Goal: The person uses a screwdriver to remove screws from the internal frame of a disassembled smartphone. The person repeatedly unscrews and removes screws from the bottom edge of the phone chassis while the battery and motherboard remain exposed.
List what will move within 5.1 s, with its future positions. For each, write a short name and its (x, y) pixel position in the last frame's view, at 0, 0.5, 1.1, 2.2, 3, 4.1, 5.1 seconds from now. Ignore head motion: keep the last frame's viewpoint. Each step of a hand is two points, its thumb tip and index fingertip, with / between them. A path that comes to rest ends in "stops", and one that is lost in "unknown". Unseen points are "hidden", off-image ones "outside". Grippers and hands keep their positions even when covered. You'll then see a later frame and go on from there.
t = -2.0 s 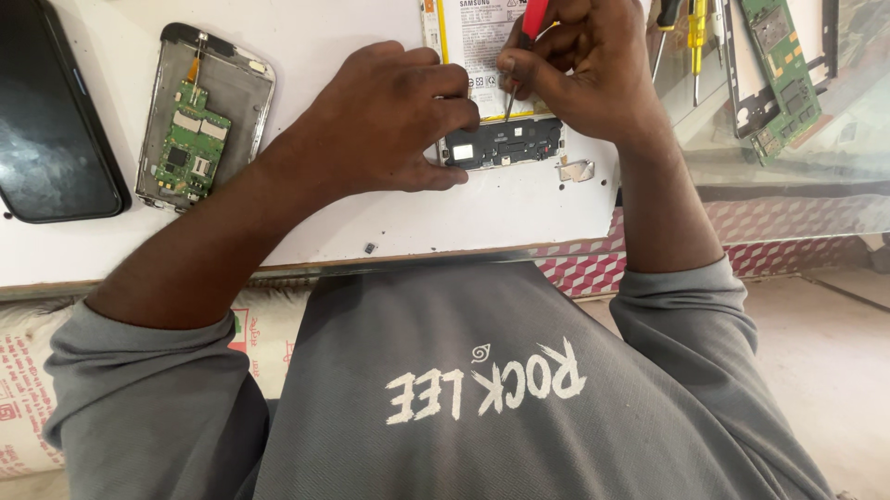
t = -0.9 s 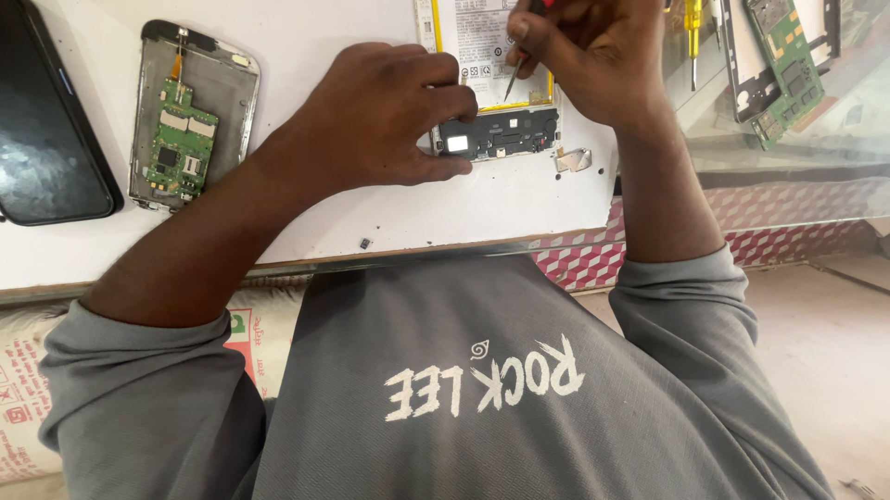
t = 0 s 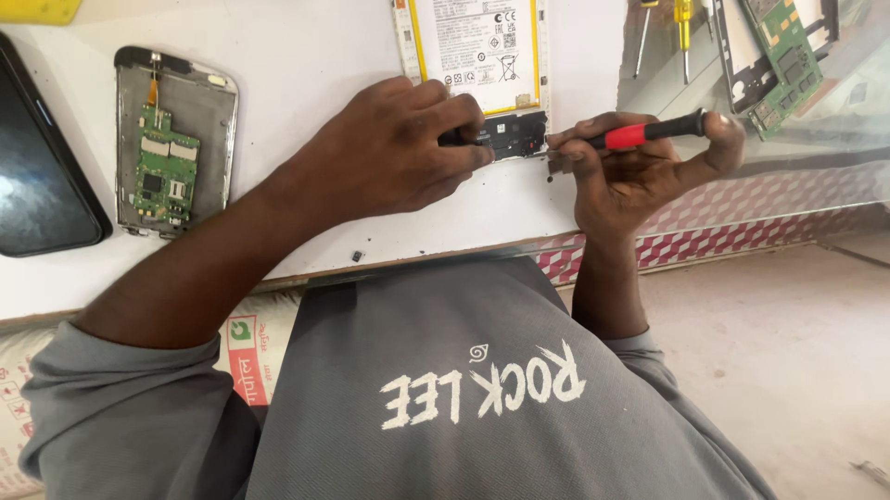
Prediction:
red and black screwdriver: (623, 137) (618, 133) (621, 145) (580, 168) (592, 162) (576, 171) (601, 160)
left hand: (464, 173)/(476, 159) (471, 172)/(479, 160) (477, 171)/(479, 157) (474, 171)/(478, 158) (473, 174)/(478, 161) (472, 183)/(503, 161) (472, 182)/(502, 165)
right hand: (569, 136)/(692, 120) (570, 135)/(687, 121) (572, 135)/(684, 137) (554, 168)/(645, 162) (568, 162)/(650, 169) (554, 168)/(630, 171) (547, 159)/(670, 150)

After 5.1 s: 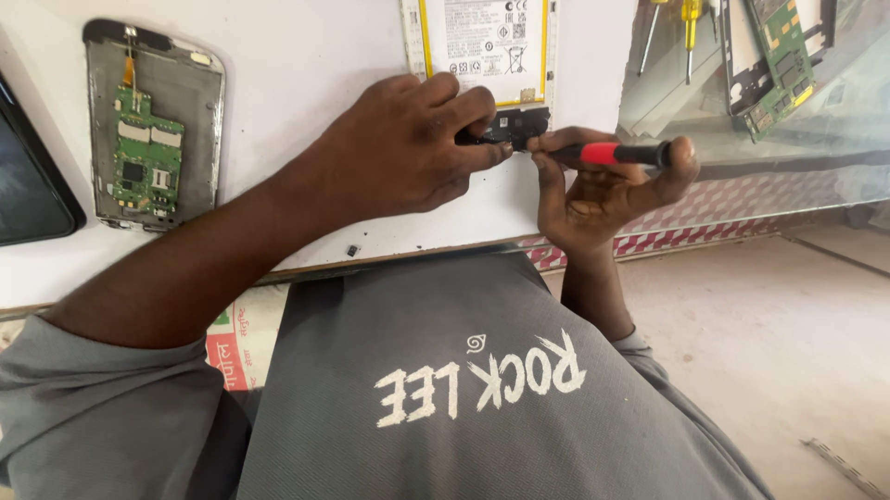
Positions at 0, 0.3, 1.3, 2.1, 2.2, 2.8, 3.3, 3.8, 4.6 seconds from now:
red and black screwdriver: (598, 153) (591, 161) (602, 131) (588, 153) (590, 151) (576, 166) (589, 142) (585, 135) (550, 120)
left hand: (466, 171)/(497, 155) (466, 176)/(495, 156) (468, 165)/(501, 147) (465, 168)/(491, 146) (466, 169)/(493, 146) (462, 163)/(490, 140) (462, 165)/(484, 113) (462, 161)/(480, 123) (473, 151)/(487, 117)
right hand: (542, 150)/(670, 146) (554, 148)/(665, 156) (543, 129)/(694, 114) (552, 153)/(655, 163) (551, 153)/(663, 162) (551, 168)/(646, 174) (575, 145)/(661, 131) (555, 142)/(649, 140) (566, 130)/(602, 117)

